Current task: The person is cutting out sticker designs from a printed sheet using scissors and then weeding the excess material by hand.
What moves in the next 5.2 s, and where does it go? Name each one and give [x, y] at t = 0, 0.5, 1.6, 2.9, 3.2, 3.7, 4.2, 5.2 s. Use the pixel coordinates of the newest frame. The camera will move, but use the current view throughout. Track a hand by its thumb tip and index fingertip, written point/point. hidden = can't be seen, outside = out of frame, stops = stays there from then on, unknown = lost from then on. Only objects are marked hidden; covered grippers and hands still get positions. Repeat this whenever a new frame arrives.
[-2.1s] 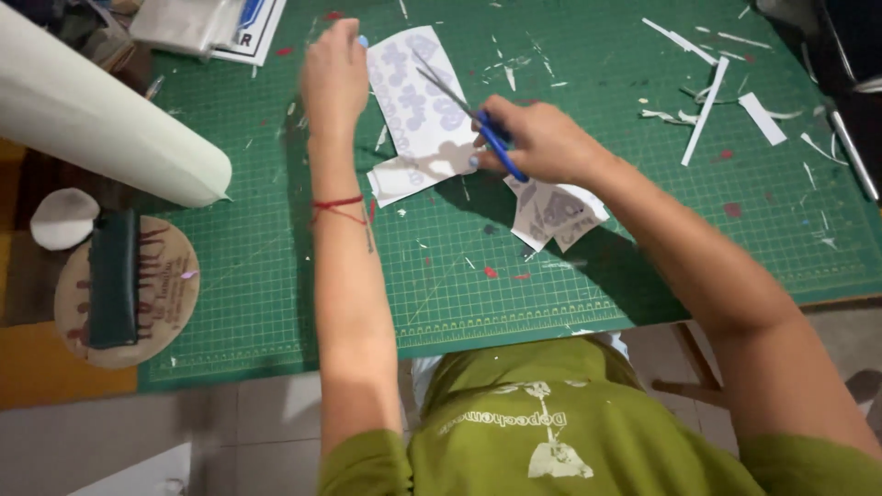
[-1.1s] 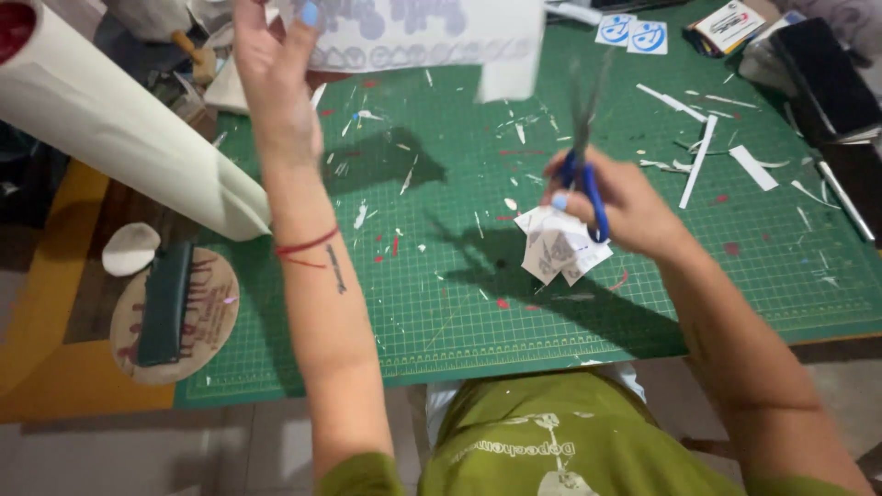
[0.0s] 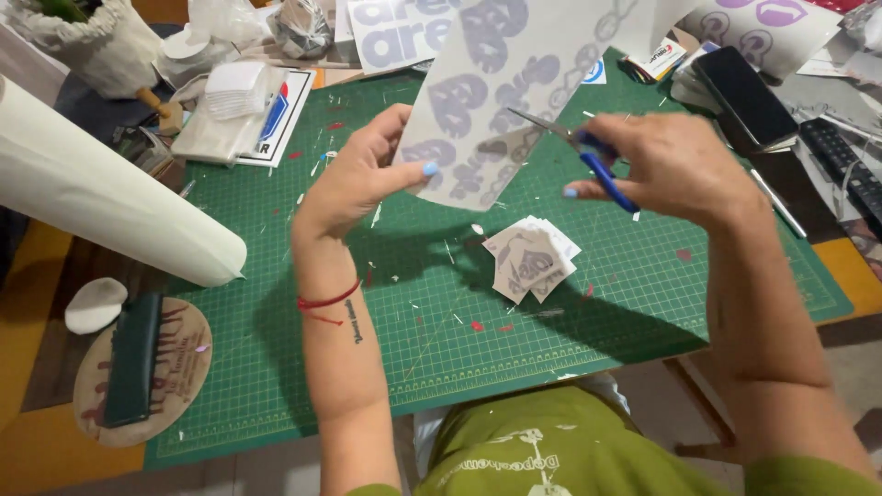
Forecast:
blue-handled scissors: [579, 145] [567, 190] [545, 209] [544, 214] [543, 214] [546, 214] stops
white sticker sheet with purple lettering: [503, 83] [428, 66] [454, 76] [467, 98] [467, 99] [470, 108] stops
left hand: [434, 169]/[443, 128] [418, 110]/[413, 95] [433, 118]/[435, 88] [460, 138]/[464, 131] [462, 135]/[465, 128] [461, 149]/[459, 147] [472, 141]/[471, 143] [444, 147]/[446, 144]
right hand: [571, 196]/[592, 146] [558, 227]/[549, 204] [526, 252]/[540, 237] [524, 256]/[533, 236] [523, 257]/[530, 239] [525, 251]/[532, 237] [525, 243]/[531, 240] [528, 241]/[539, 246]

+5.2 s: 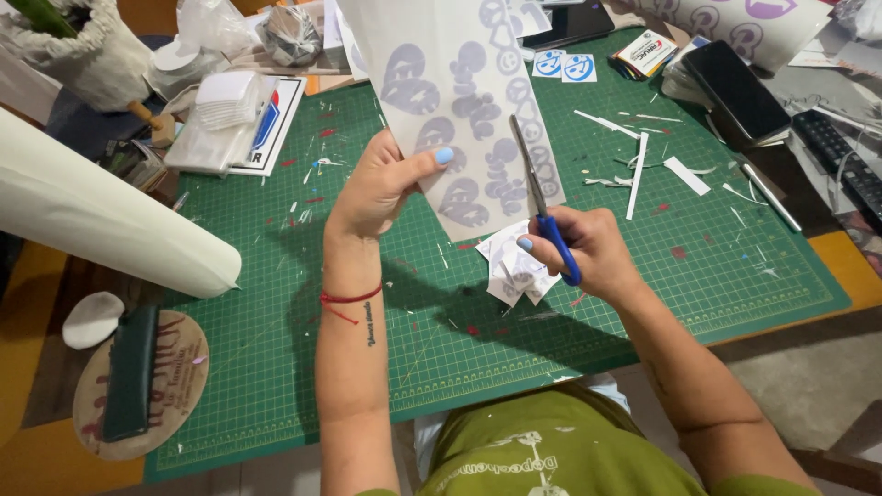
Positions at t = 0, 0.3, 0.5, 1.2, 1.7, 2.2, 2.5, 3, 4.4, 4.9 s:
blue-handled scissors: [542, 212] [539, 221] [531, 232] [568, 268] [547, 232] [531, 208] [535, 205] [538, 205] [538, 197] [556, 208]
white sticker sheet with purple lettering: [459, 110] [452, 117] [433, 118] [413, 111] [437, 124] [461, 134] [462, 133] [466, 133] [478, 130] [447, 157]
left hand: [435, 151]/[437, 148] [425, 143]/[424, 132] [421, 143]/[424, 127] [402, 148]/[418, 130] [422, 138]/[437, 130] [451, 144]/[460, 114] [459, 151]/[465, 119] [461, 151]/[466, 134] [448, 146]/[443, 102] [419, 170]/[430, 115]
right hand: [521, 244]/[532, 248] [520, 255]/[526, 249] [525, 276]/[525, 262] [563, 299]/[574, 293] [541, 277]/[558, 274] [510, 252]/[518, 241] [507, 245]/[515, 233] [508, 253]/[527, 244] [518, 230]/[527, 228] [549, 250]/[568, 252]

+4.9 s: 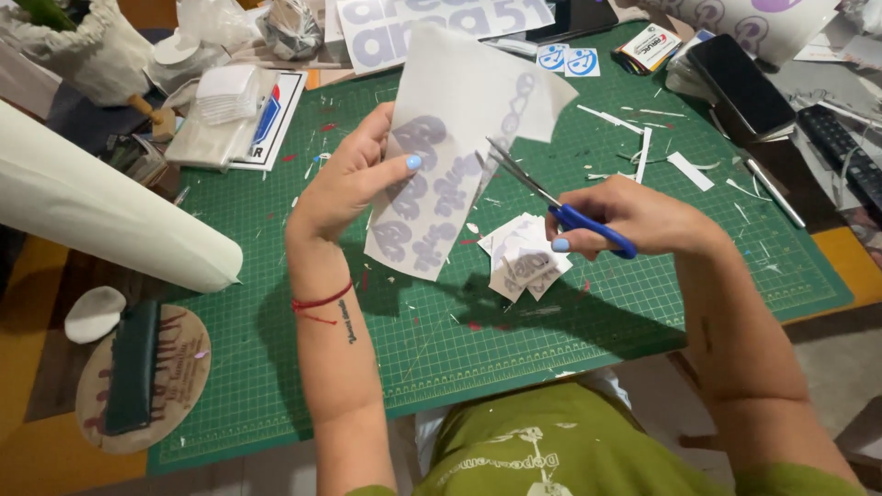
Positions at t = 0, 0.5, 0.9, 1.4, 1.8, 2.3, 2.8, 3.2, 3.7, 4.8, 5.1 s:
blue-handled scissors: [557, 205] [554, 200] [553, 195] [558, 187] [559, 184] [543, 183] [524, 181] [465, 167] [448, 138] [588, 57] [524, 67]
white sticker sheet with purple lettering: [448, 154] [445, 172] [442, 169] [445, 168] [450, 160] [452, 183] [444, 203] [400, 199] [365, 160] [477, 121] [494, 151]
left hand: [420, 167]/[430, 112] [420, 186]/[440, 128] [412, 180]/[430, 122] [416, 179]/[432, 117] [435, 155]/[451, 128] [443, 167]/[460, 116] [442, 179]/[456, 103] [397, 174]/[392, 108] [335, 127]/[330, 94] [422, 137]/[432, 116] [457, 164]/[467, 164]
right hand: [550, 247]/[569, 250] [548, 244]/[578, 237] [548, 238]/[575, 233] [559, 231]/[572, 224] [562, 228]/[575, 220] [548, 224]/[563, 220] [527, 219]/[542, 217] [466, 195]/[483, 196] [435, 139]/[420, 148] [565, 85]/[564, 44] [540, 80]/[537, 38]

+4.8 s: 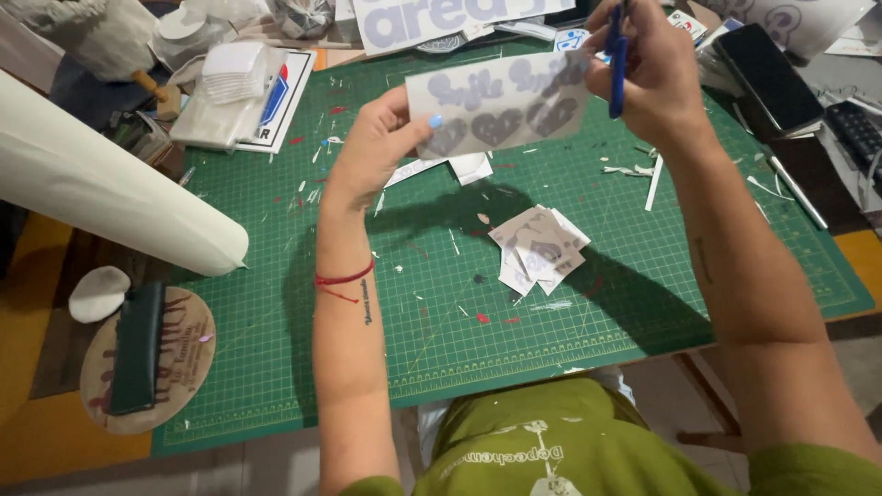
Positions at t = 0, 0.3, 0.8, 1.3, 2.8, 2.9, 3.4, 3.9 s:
blue-handled scissors: [617, 41] [548, 50] [538, 222] [531, 195] [534, 202] [531, 209] [537, 203] [539, 201]
white sticker sheet with purple lettering: [496, 106] [513, 139] [459, 45] [507, 53] [504, 61] [490, 68] [521, 88] [518, 84]
left hand: [438, 121]/[449, 99] [474, 151]/[483, 152] [444, 84]/[442, 65] [484, 103]/[482, 91] [475, 99]/[475, 81] [454, 90]/[454, 71] [488, 112]/[485, 109] [489, 109]/[483, 107]
right hand: [590, 71]/[592, 27] [564, 65]/[564, 20] [519, 251]/[519, 235] [506, 236]/[514, 218] [508, 239]/[530, 238] [506, 244]/[528, 243] [507, 233]/[517, 230] [510, 228]/[524, 231]

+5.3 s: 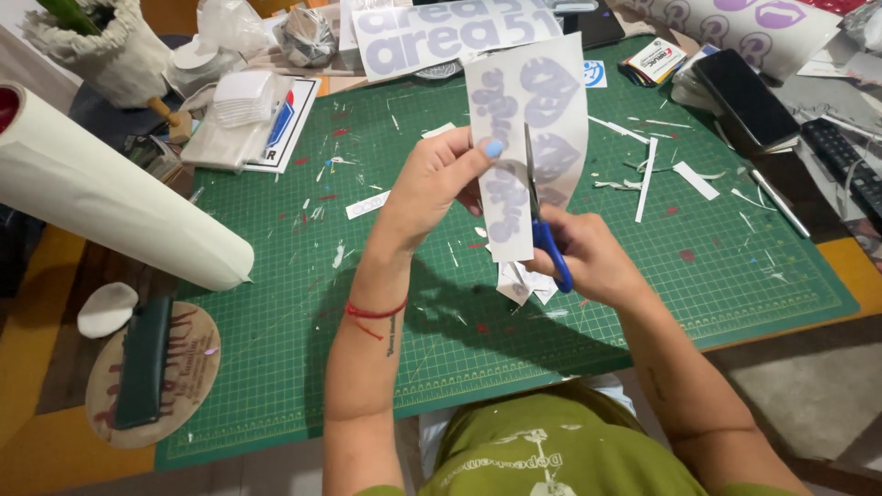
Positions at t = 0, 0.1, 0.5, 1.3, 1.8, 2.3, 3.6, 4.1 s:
blue-handled scissors: [536, 218] [535, 217] [542, 214] [543, 210] [553, 209] [547, 218] [581, 188] [638, 164]
white sticker sheet with purple lettering: [524, 145] [522, 144] [519, 138] [524, 150] [535, 167] [529, 191] [527, 194] [505, 220]
sticker strip with three purple hearts: hidden hidden hidden hidden hidden hidden [615, 127] [560, 206]
left hand: [503, 143]/[497, 167] [503, 142]/[496, 165] [498, 141]/[497, 163] [506, 152]/[503, 173] [521, 167]/[513, 192] [510, 153]/[505, 176] [538, 162]/[554, 184] [519, 208]/[540, 220]
right hand: [513, 260]/[525, 246] [510, 258]/[520, 245] [511, 253]/[522, 243] [513, 242]/[527, 245] [519, 236]/[535, 242] [516, 246]/[533, 252] [558, 228]/[547, 226] [599, 196]/[612, 166]

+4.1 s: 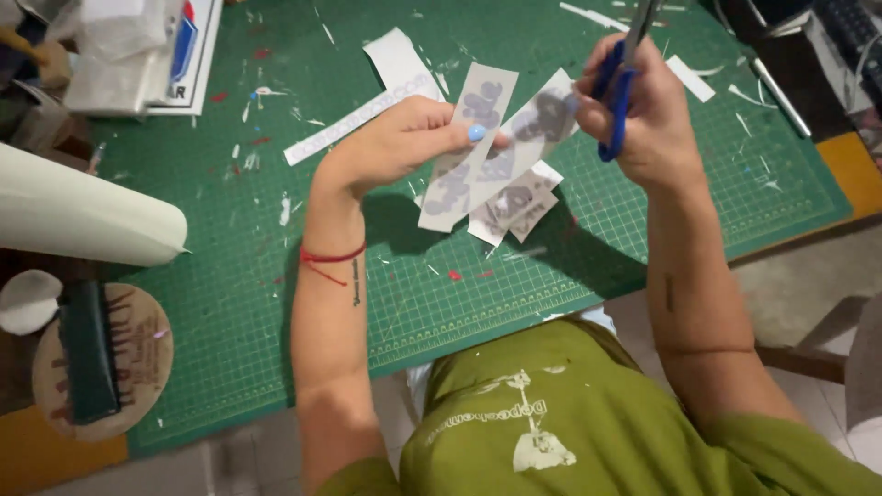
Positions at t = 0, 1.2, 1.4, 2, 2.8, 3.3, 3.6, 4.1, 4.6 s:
blue-handled scissors: [627, 58] [551, 206] [552, 206] [548, 212] [542, 200] [544, 206] [551, 226] [533, 249] [551, 268]
white sticker sheet with purple lettering: [466, 149] [466, 137] [486, 158] [491, 169] [520, 136] [512, 148] [508, 176] [453, 209] [508, 179]
sticker strip with three purple hearts: [531, 131] [385, 216] stops
left hand: [481, 133]/[509, 145] [472, 105]/[437, 128] [495, 124]/[457, 140] [507, 144]/[461, 150] [492, 143]/[492, 157] [487, 154]/[487, 166] [490, 177]/[491, 183] [473, 184]/[470, 194] [521, 180]/[510, 162]
right hand: [580, 106]/[594, 65] [546, 258]/[553, 235] [555, 258]/[557, 236] [553, 266]/[553, 242] [527, 248]/[531, 225] [528, 250]/[539, 240] [538, 264]/[552, 263] [530, 278]/[548, 268] [553, 304]/[553, 274]

